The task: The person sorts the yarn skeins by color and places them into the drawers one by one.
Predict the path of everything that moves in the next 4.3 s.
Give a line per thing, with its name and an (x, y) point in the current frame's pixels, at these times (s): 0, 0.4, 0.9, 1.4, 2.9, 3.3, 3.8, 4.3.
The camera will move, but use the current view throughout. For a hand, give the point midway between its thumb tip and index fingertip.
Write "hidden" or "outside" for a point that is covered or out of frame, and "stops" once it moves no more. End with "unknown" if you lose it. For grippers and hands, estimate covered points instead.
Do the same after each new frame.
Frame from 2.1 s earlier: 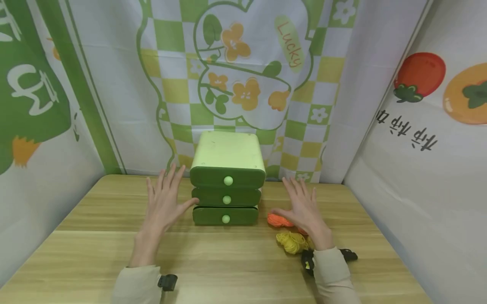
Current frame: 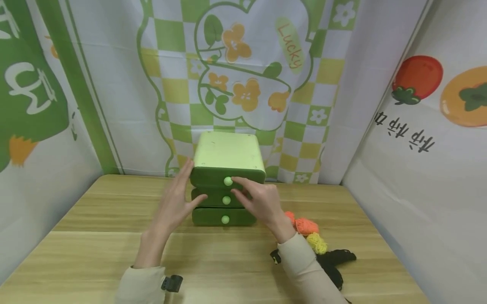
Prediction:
green top drawer with round knob: (228, 177) (228, 177) (228, 178) (229, 180) (228, 188) stops
right hand: (226, 185) (222, 183) (222, 182) (222, 185) (222, 195) (223, 193) (224, 193) (231, 190)

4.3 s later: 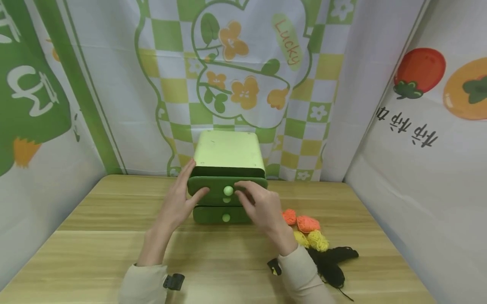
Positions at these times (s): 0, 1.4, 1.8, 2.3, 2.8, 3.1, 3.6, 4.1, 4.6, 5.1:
right hand: (230, 188) (266, 184) (269, 193) (275, 202) (278, 207) (279, 209) (282, 213) (284, 216) (284, 213) (283, 206)

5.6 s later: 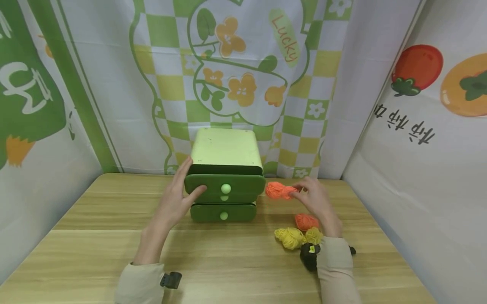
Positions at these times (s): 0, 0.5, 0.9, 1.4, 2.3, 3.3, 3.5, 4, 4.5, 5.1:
long orange yarn skein: (281, 191) (281, 175) (278, 170) (275, 168) (259, 168) (234, 167) (233, 168) (226, 169) (220, 168) (212, 168)
right hand: (282, 191) (284, 179) (282, 175) (280, 172) (267, 171) (242, 169) (240, 170) (234, 170) (230, 170) (219, 173)

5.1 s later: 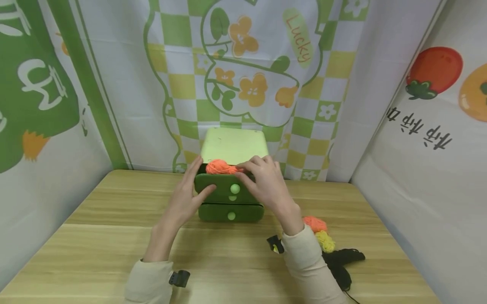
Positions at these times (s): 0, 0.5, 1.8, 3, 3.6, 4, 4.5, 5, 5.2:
right hand: (229, 173) (213, 175) (266, 176) (292, 185) (296, 195) (297, 201) (300, 211) (303, 216) (304, 219)

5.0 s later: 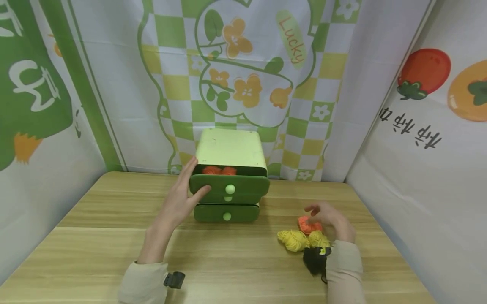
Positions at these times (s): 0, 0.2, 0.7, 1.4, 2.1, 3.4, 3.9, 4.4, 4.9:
compact orange yarn skein: (310, 225) (310, 225) (309, 225) (310, 224) (303, 203) (281, 171) (266, 168) (258, 167) (254, 169)
right hand: (298, 216) (299, 219) (299, 220) (300, 215) (294, 196) (278, 172) (261, 172) (250, 174) (247, 173)

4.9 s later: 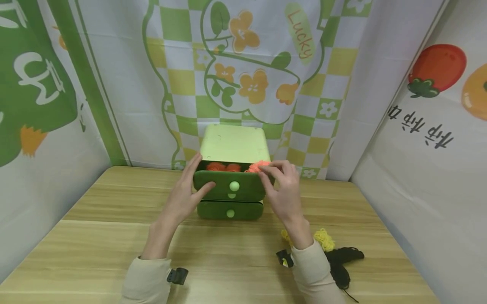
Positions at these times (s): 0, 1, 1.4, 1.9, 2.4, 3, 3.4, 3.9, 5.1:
green top drawer with round knob: (234, 182) (234, 182) (234, 182) (234, 182) (234, 181) (234, 178) (234, 174) stops
right hand: (252, 171) (252, 171) (245, 175) (231, 186) (230, 187) (231, 183) (231, 179) (233, 178) (229, 193)

